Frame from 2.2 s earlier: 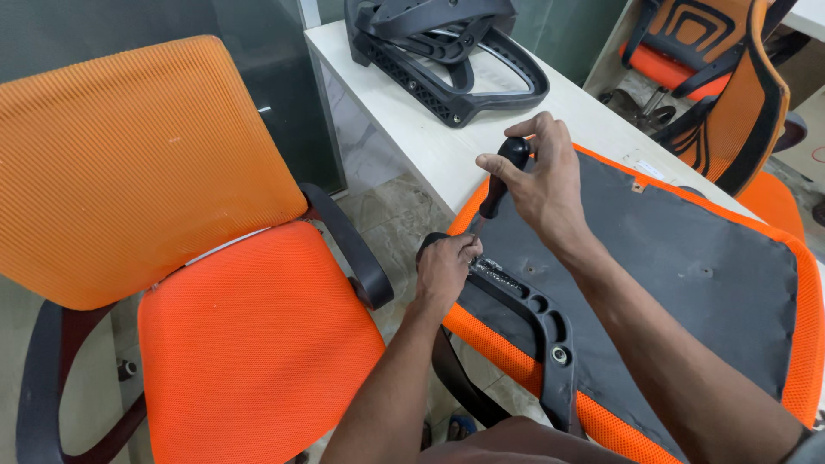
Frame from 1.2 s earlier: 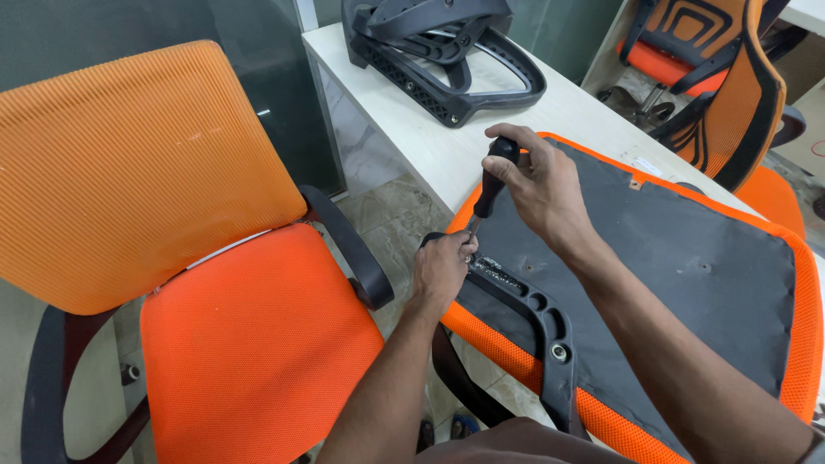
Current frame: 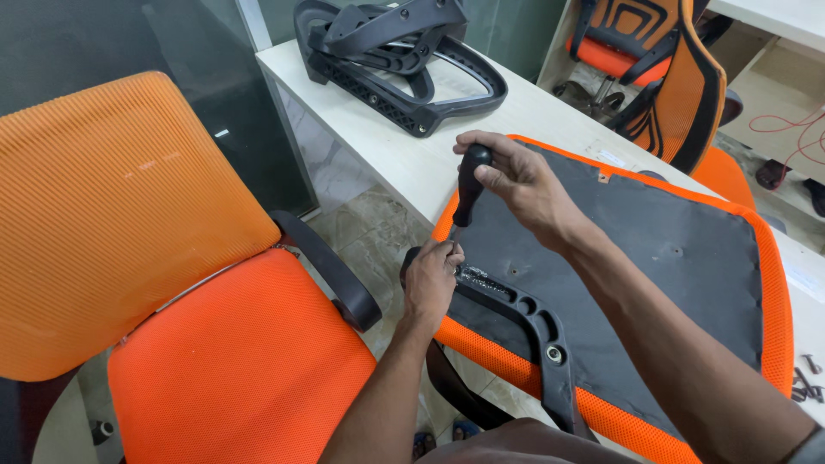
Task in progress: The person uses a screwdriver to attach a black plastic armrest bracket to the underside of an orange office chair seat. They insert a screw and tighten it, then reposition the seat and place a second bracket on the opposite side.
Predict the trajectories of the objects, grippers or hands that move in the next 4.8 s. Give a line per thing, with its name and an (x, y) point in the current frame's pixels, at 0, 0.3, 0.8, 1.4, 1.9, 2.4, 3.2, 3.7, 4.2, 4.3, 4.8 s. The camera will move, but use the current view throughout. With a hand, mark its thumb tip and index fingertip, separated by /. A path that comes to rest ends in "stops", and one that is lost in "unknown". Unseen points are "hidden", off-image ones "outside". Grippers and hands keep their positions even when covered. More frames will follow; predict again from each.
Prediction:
black-handled screwdriver: (467, 196) (472, 199) (468, 204) (462, 202) (454, 206) (459, 210) (457, 212) (459, 211) (466, 214) (496, 213) (664, 284)
left hand: (457, 256)/(458, 256) (458, 258)/(456, 256) (456, 260)/(455, 261) (452, 258)/(451, 257) (452, 261)/(449, 259) (453, 262)/(452, 260) (454, 265)/(454, 264) (456, 267)/(455, 267) (458, 266)/(456, 261) (457, 267)/(455, 253) (551, 292)/(557, 283)
right hand: (472, 170)/(462, 143) (467, 179)/(473, 151) (470, 188)/(471, 162) (455, 178)/(453, 156) (448, 182)/(441, 160) (448, 188)/(444, 163) (453, 189)/(443, 171) (456, 187)/(447, 174) (466, 186)/(460, 179) (519, 175)/(507, 173) (763, 291)/(751, 294)

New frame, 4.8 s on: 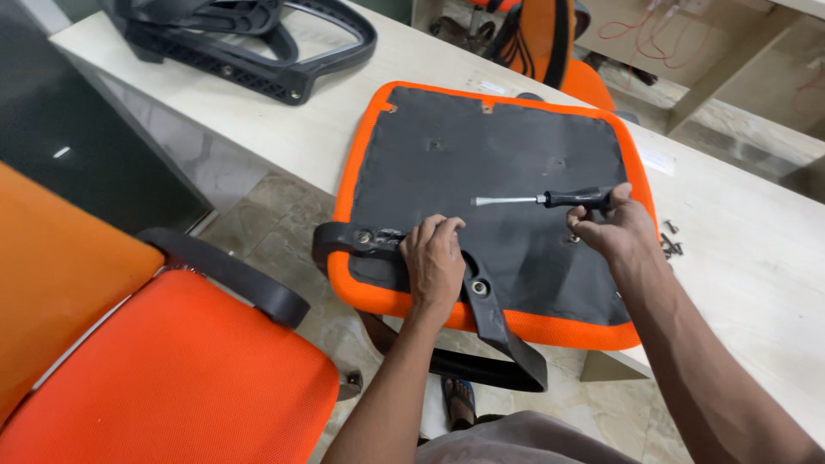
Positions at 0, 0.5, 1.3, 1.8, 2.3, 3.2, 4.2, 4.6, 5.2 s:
black-handled screwdriver: (552, 198) (675, 149) hidden hidden (629, 168) stops
orange chair seat with attached armrest: (490, 209) (490, 209) (500, 212) (493, 217) (464, 227) (430, 192) stops
orange mesh-back office chair: (110, 335) (110, 335) (110, 335) (110, 335) (110, 335) (110, 335) (96, 325) (86, 327) (79, 325)
left hand: (456, 234)/(460, 224) (551, 237)/(547, 220) (429, 263)/(375, 260) (402, 251)/(367, 274) (353, 236)/(320, 259) (149, 327)/(147, 325) outside outside outside
right hand: (625, 182)/(617, 187) (707, 173)/(688, 177) (621, 191)/(617, 210) (620, 218)/(617, 237) (591, 211)/(633, 199) (257, 278)/(254, 252) (266, 283)/(254, 251) (250, 272)/(251, 235) (266, 285)/(258, 242)

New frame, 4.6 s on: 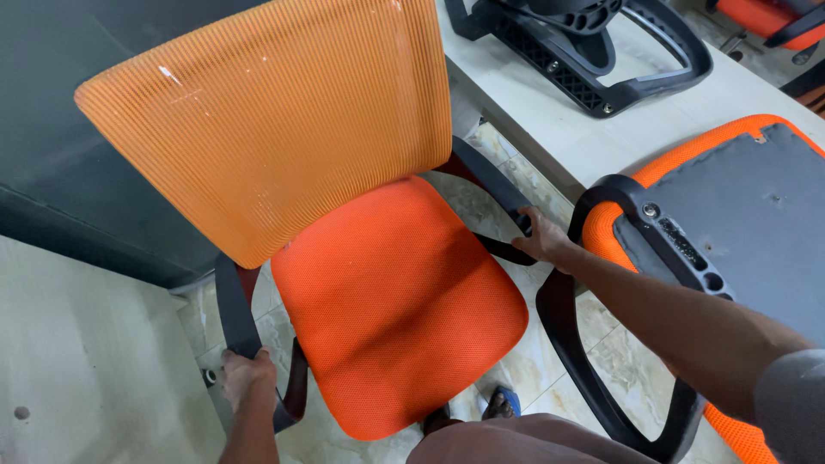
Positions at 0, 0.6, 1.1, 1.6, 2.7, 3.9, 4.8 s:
orange chair seat with attached armrest: (741, 238) (741, 238) (741, 238) (741, 238) (741, 238) (732, 300) (738, 335)
orange mesh-back office chair: (348, 226) (350, 224) (346, 227) (363, 210) (372, 202) (355, 150) (355, 150)
left hand: (265, 350)/(225, 354) (267, 348)/(228, 352) (264, 393)/(204, 381) (255, 351)/(207, 326) (572, 302)/(562, 293) (602, 258)/(556, 264) (597, 259)/(555, 271)
right hand: (513, 243)/(521, 209) (527, 261)/(532, 219) (522, 257)/(526, 214) (525, 266)/(541, 222) (713, 259)/(699, 251) outside outside

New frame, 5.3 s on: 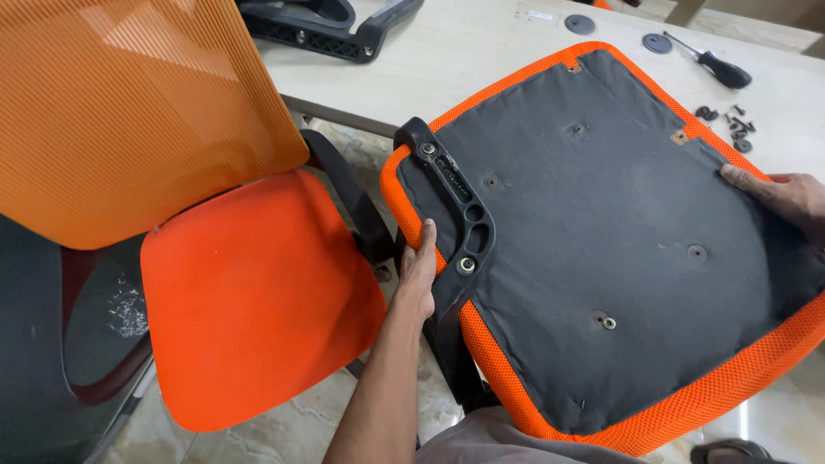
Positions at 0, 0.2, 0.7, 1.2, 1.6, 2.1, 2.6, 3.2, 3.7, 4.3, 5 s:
orange chair seat with attached armrest: (612, 238) (602, 254) (532, 272) (403, 339) (355, 357) (351, 356) (380, 314) (386, 320) (397, 323) (395, 329) (365, 336)
orange mesh-back office chair: (213, 206) (213, 206) (213, 206) (213, 206) (213, 206) (213, 206) (213, 206) (177, 226) (168, 266) (97, 315) outside
left hand: (427, 223)/(412, 249) (420, 233)/(406, 257) (343, 297)/(334, 306) (226, 348)/(200, 361) (178, 354)/(173, 340) (218, 389)/(145, 345) (147, 428)/(121, 432) (138, 451)/outside (129, 457)/(53, 451) outside (166, 428)/(169, 430)
right hand: (719, 176)/(742, 208) (710, 189)/(729, 221) (622, 188)/(653, 199) (519, 268)/(535, 282) (487, 304)/(506, 317) (491, 300)/(509, 313) (487, 277)/(500, 297) (496, 279)/(506, 293) (500, 282)/(516, 282) (500, 263)/(512, 283) (488, 273)/(493, 288)

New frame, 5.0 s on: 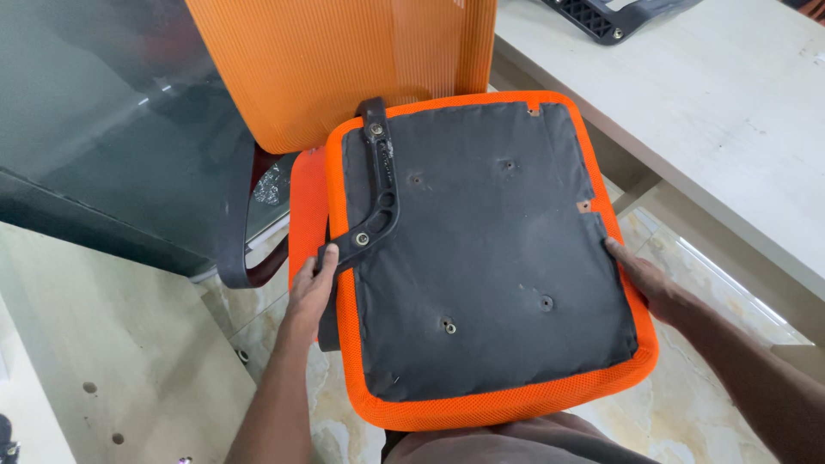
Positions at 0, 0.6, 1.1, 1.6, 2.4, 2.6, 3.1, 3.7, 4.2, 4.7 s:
orange chair seat with attached armrest: (483, 251) (489, 253) (487, 251) (471, 243) (468, 245) (469, 250) (474, 256) (464, 275) (437, 272) (426, 263)
left hand: (329, 248)/(314, 259) (324, 230)/(322, 241) (327, 235)/(324, 248) (340, 232)/(300, 226) (354, 233)/(308, 220) (382, 217)/(352, 192) (382, 236)/(358, 208) (366, 240)/(345, 212) (368, 233)/(346, 203) (384, 235)/(357, 204)
right hand: (609, 244)/(598, 266) (616, 234)/(600, 251) (618, 227)/(607, 240) (608, 232)/(591, 245) (595, 228)/(578, 242) (610, 230)/(582, 247) (571, 228)/(548, 245) (557, 249)/(533, 267) (561, 262)/(533, 280) (579, 247)/(543, 261)

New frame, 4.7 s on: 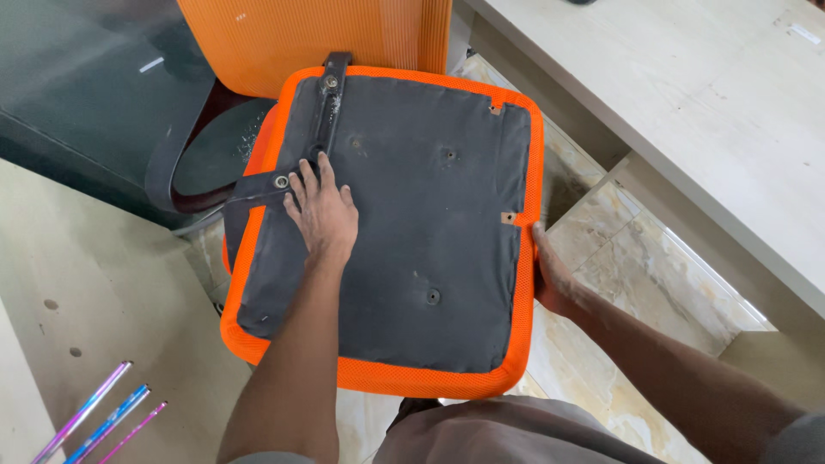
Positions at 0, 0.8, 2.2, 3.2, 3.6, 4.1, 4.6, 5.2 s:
orange chair seat with attached armrest: (389, 226) (349, 181) (293, 178) stops
black plastic loop armrest: hidden hidden outside outside outside (768, 48) (647, 127) (583, 174)
left hand: (346, 192)/(320, 157) (474, 141)/(468, 118) outside outside outside outside outside/(635, 3) (571, 48)/(578, 70)
right hand: (539, 221)/(506, 235) (574, 167)/(552, 181) outside/(628, 18) outside (756, 61)/(764, 61) (750, 155)/(745, 155) (671, 287)/(660, 281) (580, 200)/(561, 204)

